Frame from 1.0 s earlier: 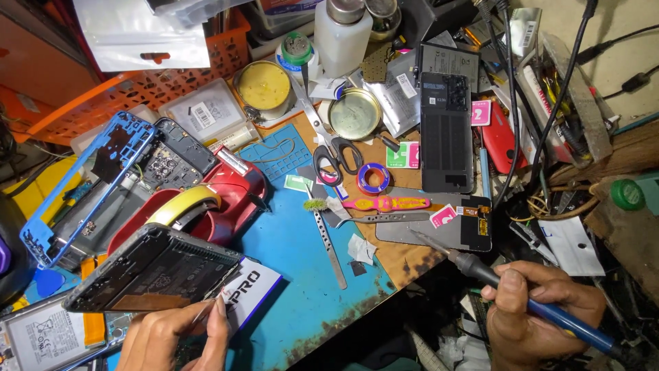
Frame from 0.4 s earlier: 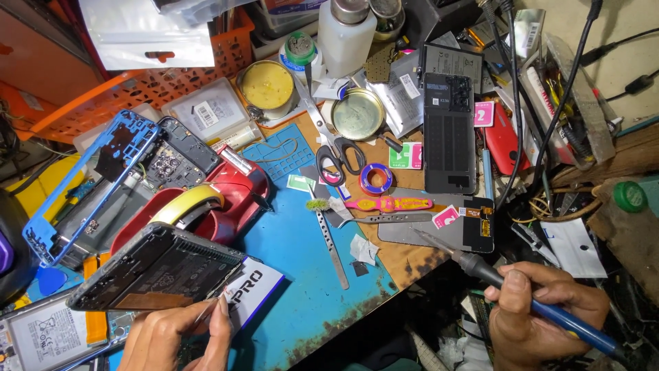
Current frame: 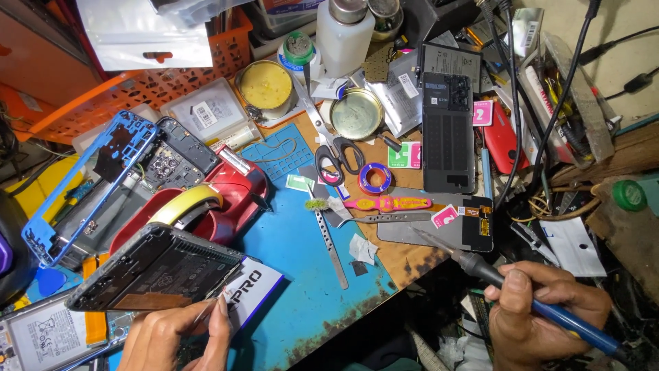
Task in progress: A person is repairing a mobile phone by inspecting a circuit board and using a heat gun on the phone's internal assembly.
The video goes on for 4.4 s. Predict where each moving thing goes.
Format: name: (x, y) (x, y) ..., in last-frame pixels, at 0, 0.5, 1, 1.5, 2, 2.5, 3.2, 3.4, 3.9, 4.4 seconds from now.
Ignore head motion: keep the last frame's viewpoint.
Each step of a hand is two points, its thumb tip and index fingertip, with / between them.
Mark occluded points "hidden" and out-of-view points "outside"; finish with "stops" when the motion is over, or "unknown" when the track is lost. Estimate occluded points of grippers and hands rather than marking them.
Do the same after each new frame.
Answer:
blue-handled soldering iron: (518, 292) (524, 288) (543, 291) (546, 298) (520, 296) (514, 255) (506, 267) (517, 278) (531, 282) (471, 270)
left hand: (220, 304)/(213, 301) (220, 304)/(213, 302) (221, 304)/(216, 299) (221, 304)/(213, 301) (224, 305)/(218, 300) (219, 304)/(216, 301) (220, 302)/(215, 302) (222, 303)/(214, 299) (222, 305)/(214, 299) (208, 302)/(199, 314)
right hand: (517, 265)/(552, 289) (527, 265)/(564, 287) (552, 275)/(591, 298) (552, 276)/(590, 301) (529, 282)/(557, 301) (536, 247)/(540, 251) (517, 268)/(536, 271) (522, 278)/(540, 281) (546, 279)/(556, 284) (493, 265)/(495, 255)

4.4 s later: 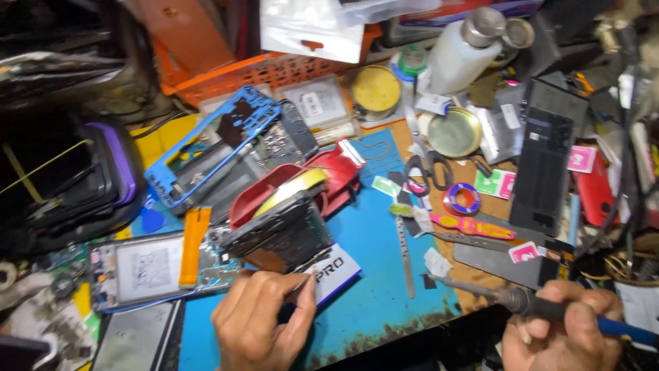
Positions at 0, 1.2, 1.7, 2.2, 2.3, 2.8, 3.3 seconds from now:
blue-handled soldering iron: (554, 311) (429, 292) (427, 292) (429, 293) (428, 293) (421, 301) (420, 305)
left hand: (312, 274)/(303, 283) (298, 276)/(292, 289) stops
right hand: (582, 312)/(584, 302) (441, 278)/(473, 280) (440, 281)/(471, 283) (441, 283)/(473, 286) (440, 282)/(472, 288) (431, 288)/(463, 293) (429, 292)/(460, 298)

